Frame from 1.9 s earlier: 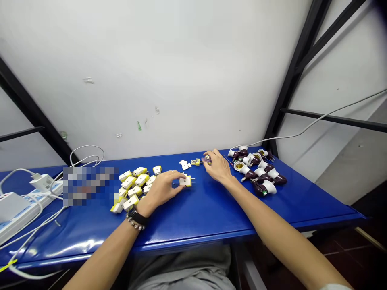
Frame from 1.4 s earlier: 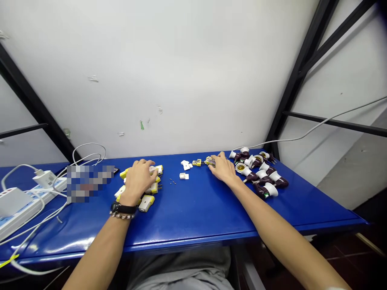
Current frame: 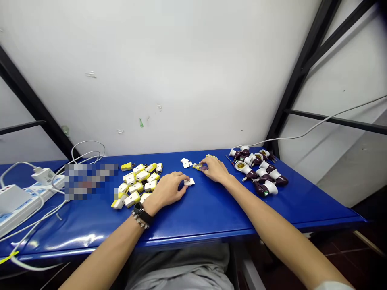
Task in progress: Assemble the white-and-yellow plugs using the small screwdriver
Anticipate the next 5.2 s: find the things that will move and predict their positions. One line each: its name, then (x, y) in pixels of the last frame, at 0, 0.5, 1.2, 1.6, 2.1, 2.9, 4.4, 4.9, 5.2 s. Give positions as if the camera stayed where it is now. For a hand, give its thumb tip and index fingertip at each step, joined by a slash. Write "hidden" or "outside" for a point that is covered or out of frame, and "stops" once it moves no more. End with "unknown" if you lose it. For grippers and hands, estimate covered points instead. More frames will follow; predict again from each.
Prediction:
small red screwdriver: hidden (199, 175) (200, 177) (200, 177) (200, 177) (209, 156) (193, 160) stops
yellow plug body: (197, 166) (191, 181) stops
left hand: (186, 184)/(190, 180) (184, 180)/(187, 176) (185, 185)/(190, 182) (187, 185)/(192, 184) (189, 186)/(197, 184) (170, 180)/(171, 182) (182, 165)/(180, 169) stops
right hand: (204, 169)/(200, 164) (198, 182)/(192, 176) (197, 185)/(192, 180) (198, 185)/(193, 180) (198, 185)/(193, 181) (202, 152)/(201, 160) (199, 152)/(196, 158) stops

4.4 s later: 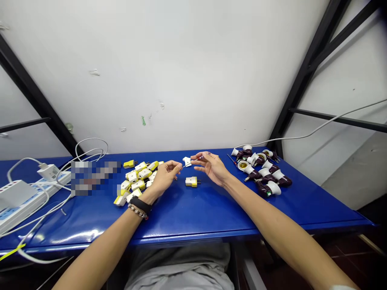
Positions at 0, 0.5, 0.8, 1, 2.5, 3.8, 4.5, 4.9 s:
small red screwdriver: (195, 159) (194, 159) (195, 158) (195, 159) (195, 168) (192, 170) stops
left hand: (184, 164)/(182, 168) (183, 163)/(181, 164) (184, 163)/(182, 165) (185, 164)/(184, 166) (192, 177)/(195, 178) (189, 178)/(194, 182) stops
right hand: (201, 151)/(198, 156) (203, 150)/(199, 155) (203, 150)/(199, 155) (203, 149)/(199, 155) (190, 162)/(191, 164) (188, 163)/(186, 167) (187, 163)/(185, 163) (187, 164)/(186, 163)

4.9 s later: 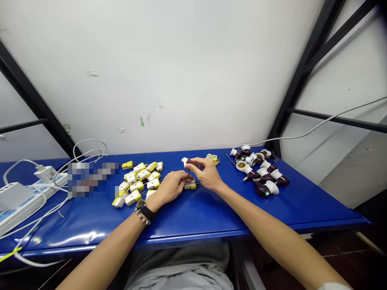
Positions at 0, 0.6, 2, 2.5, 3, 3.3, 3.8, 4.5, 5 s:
small red screwdriver: (189, 171) (217, 149) (200, 174) (199, 174) (204, 168) (207, 169) (200, 160) stops
yellow plug body: (190, 185) (185, 176) hidden hidden hidden hidden hidden hidden hidden
white plug cover: (189, 183) (184, 174) hidden hidden hidden hidden hidden hidden hidden
yellow plug body: hidden (210, 159) (191, 180) (190, 183) stops
white plug cover: hidden (187, 162) (186, 164) (189, 180) stops
left hand: (187, 179)/(193, 182) (184, 177)/(186, 172) (185, 169)/(187, 164) (188, 184)/(191, 180) (173, 177)/(179, 170) (173, 180)/(174, 181) (181, 173)/(181, 174) (186, 168)/(186, 165) (185, 169)/(186, 166)
right hand: (186, 165)/(185, 164) (214, 149)/(212, 145) (195, 188)/(191, 170) (192, 190)/(190, 172) (193, 177)/(193, 168) (200, 154)/(199, 160) (209, 146)/(204, 152) (206, 147)/(202, 153) (205, 149)/(201, 153)

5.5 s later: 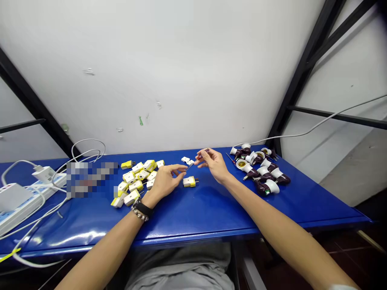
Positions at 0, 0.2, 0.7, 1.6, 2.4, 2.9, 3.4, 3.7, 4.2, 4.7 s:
small red screwdriver: (198, 160) (200, 160) (197, 163) (195, 165) (192, 168) stops
left hand: (185, 173)/(188, 167) (189, 178)/(193, 171) (190, 178)/(193, 177) (191, 176)/(193, 179) (190, 174)/(193, 178) (190, 176)/(191, 181) (189, 178)/(191, 182) stops
right hand: (201, 150)/(198, 155) (199, 153)/(198, 158) (195, 156)/(196, 162) (190, 158)/(192, 165) (188, 163)/(187, 158) (186, 163)/(184, 160) (187, 162)/(185, 162) (187, 163)/(185, 159) (188, 163)/(185, 161) (186, 164)/(187, 165)

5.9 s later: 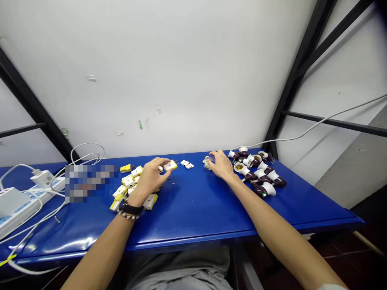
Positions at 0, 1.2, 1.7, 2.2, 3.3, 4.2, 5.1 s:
small red screwdriver: hidden (205, 167) (203, 174) (202, 175) (200, 176) (199, 176) (197, 161)
yellow plug body: (208, 163) (201, 171) (194, 181) (194, 183) (192, 185) stops
white plug cover: (189, 166) (192, 170) (184, 180) (190, 182) stops
left hand: (170, 169)/(171, 164) (190, 179)/(195, 171) (184, 183)/(191, 173) (185, 183)/(194, 181) (191, 186)/(193, 183) (166, 194)/(169, 184) (186, 175)/(186, 177)
right hand: (208, 160)/(209, 155) (203, 174)/(200, 168) (198, 187)/(195, 177) (198, 188)/(196, 180) (197, 191)/(193, 182) (194, 190)/(192, 180) (206, 147)/(202, 153)

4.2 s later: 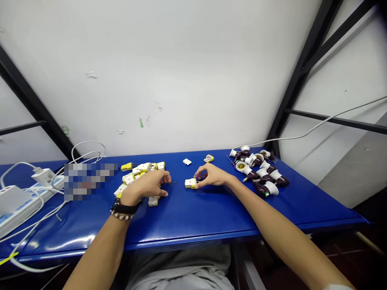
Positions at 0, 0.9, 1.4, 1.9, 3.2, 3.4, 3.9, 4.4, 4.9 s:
small red screwdriver: (201, 175) (199, 160) (199, 160) (199, 159) (196, 166) (195, 165) (195, 167) stops
left hand: (168, 193)/(170, 182) (187, 174)/(187, 176) (186, 170)/(188, 168) (187, 169)/(189, 168) (192, 178)/(195, 179) (191, 176)/(195, 179) (195, 178)/(193, 180) stops
right hand: (195, 189)/(194, 179) (208, 146)/(204, 152) (209, 146)/(205, 152) (208, 146)/(205, 152) (195, 158)/(194, 164) (194, 158)/(193, 164) (190, 161)/(193, 164) (188, 165)/(193, 162) (187, 167)/(189, 164)

